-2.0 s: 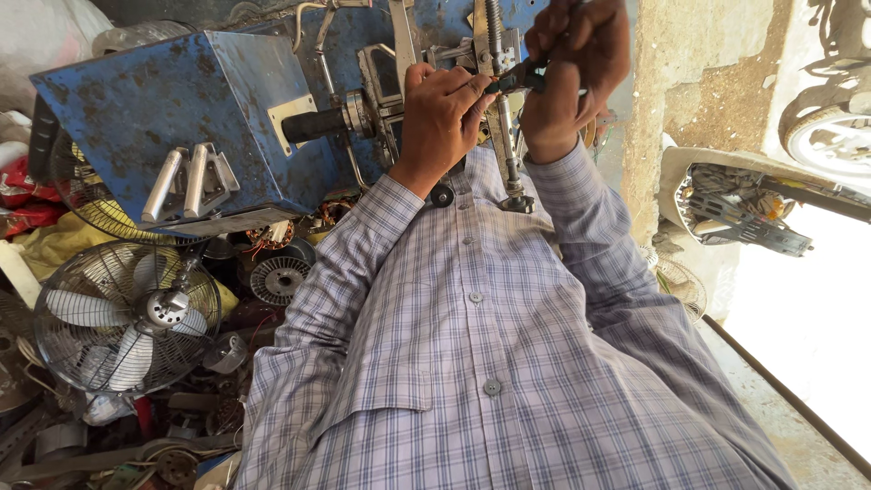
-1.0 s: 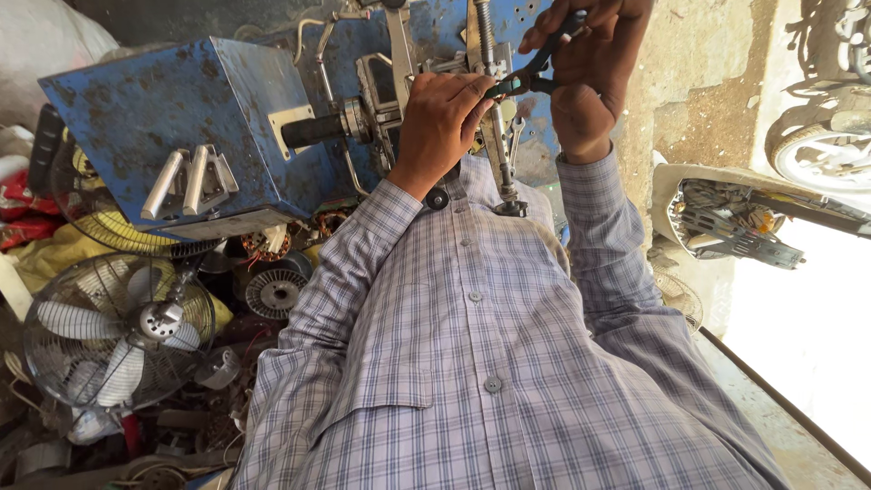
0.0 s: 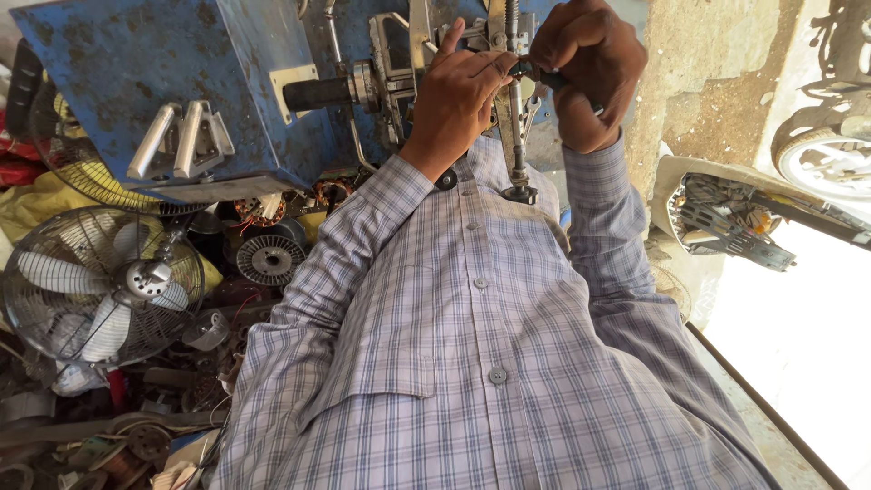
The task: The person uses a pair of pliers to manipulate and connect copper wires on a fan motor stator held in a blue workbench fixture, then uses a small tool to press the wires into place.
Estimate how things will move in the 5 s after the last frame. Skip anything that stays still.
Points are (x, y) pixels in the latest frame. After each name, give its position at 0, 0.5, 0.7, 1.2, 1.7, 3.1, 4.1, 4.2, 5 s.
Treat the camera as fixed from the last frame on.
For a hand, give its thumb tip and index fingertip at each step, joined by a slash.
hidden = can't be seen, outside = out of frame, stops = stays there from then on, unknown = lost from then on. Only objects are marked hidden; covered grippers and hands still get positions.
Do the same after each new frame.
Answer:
green-handled pliers: (547, 73) (642, 51) (616, 57) (575, 61) (563, 65) (536, 79) (610, 64) (617, 69) (531, 78)
fan motor stator with copper windings: (506, 71) (525, 66) (525, 61) (516, 66) (505, 73) (501, 73) (516, 65) (515, 66) (498, 71)
left hand: (506, 79)/(519, 57) (510, 78)/(504, 58) (506, 73)/(499, 49) (517, 75)/(506, 54) (514, 84)/(506, 59) (513, 82)/(503, 62) (503, 77)/(495, 59) (505, 76)/(491, 62) (510, 79)/(505, 58)
right hand: (576, 90)/(564, 60) (679, 84)/outside (651, 90)/outside (598, 79)/(629, 14) (598, 63)/(616, 20) (570, 104)/(597, 62) (640, 94)/(684, 18) (650, 100)/(705, 12) (540, 102)/(553, 47)

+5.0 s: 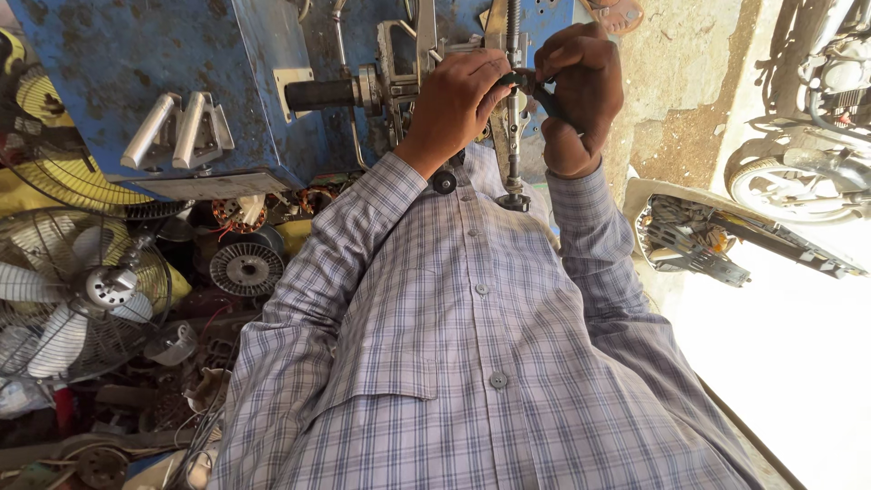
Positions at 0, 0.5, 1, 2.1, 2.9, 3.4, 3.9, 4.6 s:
green-handled pliers: (542, 86) (549, 78) (550, 61) (566, 73) (583, 64) (569, 74) (559, 69) (565, 63)
right hand: (550, 109)/(564, 57) (577, 56)/(599, 52) (581, 42)/outside (586, 92)/(632, 71) (599, 80)/(658, 42) (597, 116)/(635, 80) (593, 67)/(617, 47) (597, 50)/(616, 39)

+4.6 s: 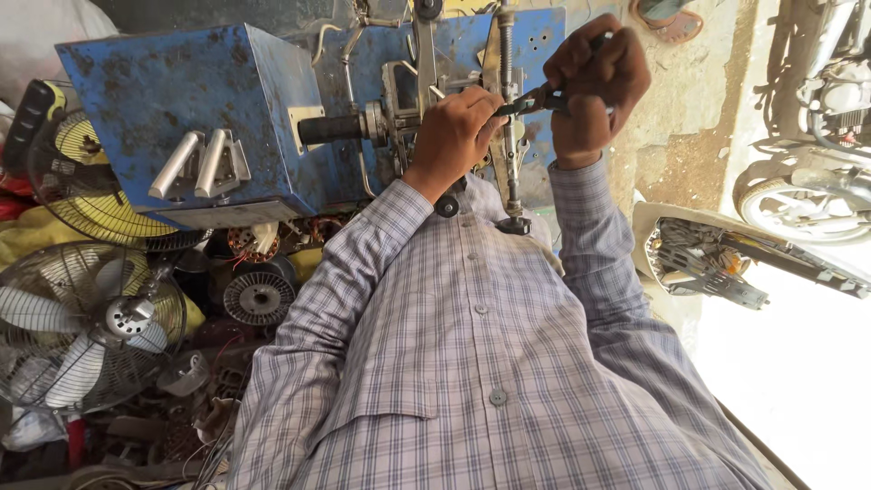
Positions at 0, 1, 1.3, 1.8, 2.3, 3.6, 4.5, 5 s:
green-handled pliers: (555, 95) (614, 108) (598, 102) (570, 100) (555, 101) (533, 108) (560, 99) (560, 86)
fan motor stator with copper windings: (502, 110) (516, 96) (510, 94) (505, 96) (506, 100) (484, 120) (509, 98) (508, 99)
left hand: (505, 120)/(499, 105) (505, 112)/(504, 84) (493, 105)/(496, 85) (505, 107)/(499, 90) (504, 111)/(501, 91) (487, 114)/(490, 93) (506, 108)/(510, 87) (507, 111)/(508, 89)
right hand: (584, 83)/(602, 73) (640, 132)/(679, 104) (618, 131)/(653, 101) (586, 126)/(614, 94) (562, 115)/(581, 89) (532, 139)/(528, 51) (581, 122)/(591, 39) (585, 77)/(596, 42)

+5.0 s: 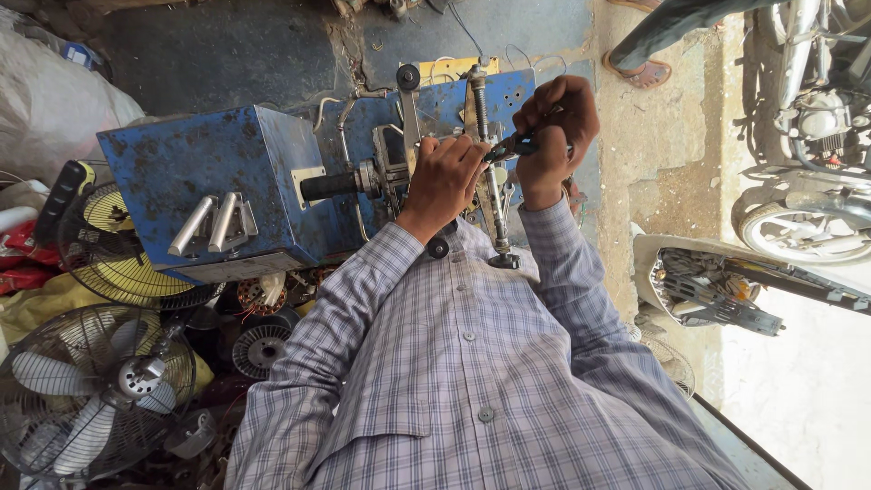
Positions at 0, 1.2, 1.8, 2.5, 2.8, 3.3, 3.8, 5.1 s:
right hand: (544, 133)/(548, 104) (539, 173)/(541, 128) (533, 175)/(526, 120) (539, 160)/(520, 126) (537, 151)/(519, 121) (553, 151)/(544, 94) (563, 159)/(574, 88) (531, 132)/(533, 88)

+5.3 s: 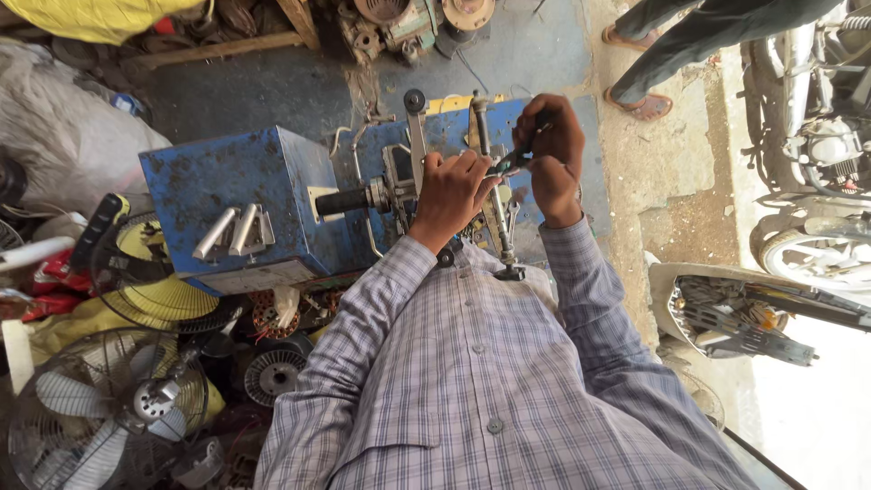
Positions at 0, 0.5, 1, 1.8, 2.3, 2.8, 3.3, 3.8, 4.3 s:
green-handled pliers: (523, 155) (525, 158) (518, 158) (519, 164) (528, 149) (544, 209) (531, 192) (537, 216) (537, 216)
left hand: (500, 180)/(487, 161) (501, 178)/(483, 161) (500, 177)/(482, 162) (496, 179)/(479, 167) (495, 179)/(478, 164) (480, 175)/(478, 153) (469, 179)/(472, 149) (470, 143)/(483, 137) (478, 134)/(476, 142)
right hand: (539, 161)/(533, 110) (543, 172)/(547, 118) (535, 171)/(547, 116) (543, 164)/(561, 138) (560, 137)/(575, 108) (550, 173)/(556, 173) (517, 180)/(537, 174) (554, 165)/(545, 157) (528, 166)/(522, 162)

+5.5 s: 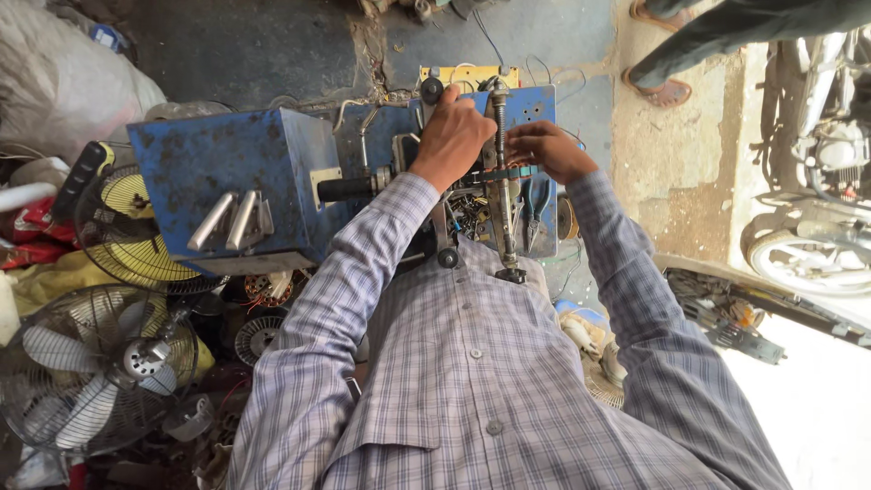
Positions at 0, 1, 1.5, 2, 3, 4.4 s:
fan motor stator with copper windings: (501, 174) (492, 188) (493, 187) (497, 184) (489, 191) (502, 184)
left hand: (479, 126)/(479, 142) (473, 137)/(473, 145) (474, 132)/(470, 140) (481, 129)/(475, 137) (414, 167)/(409, 145) (472, 139)/(468, 147)
right hand: (515, 145)/(506, 143) (494, 155)/(486, 157) (521, 156)/(510, 160) (498, 198)/(485, 208) (479, 153)/(474, 144) (499, 209)/(491, 216)

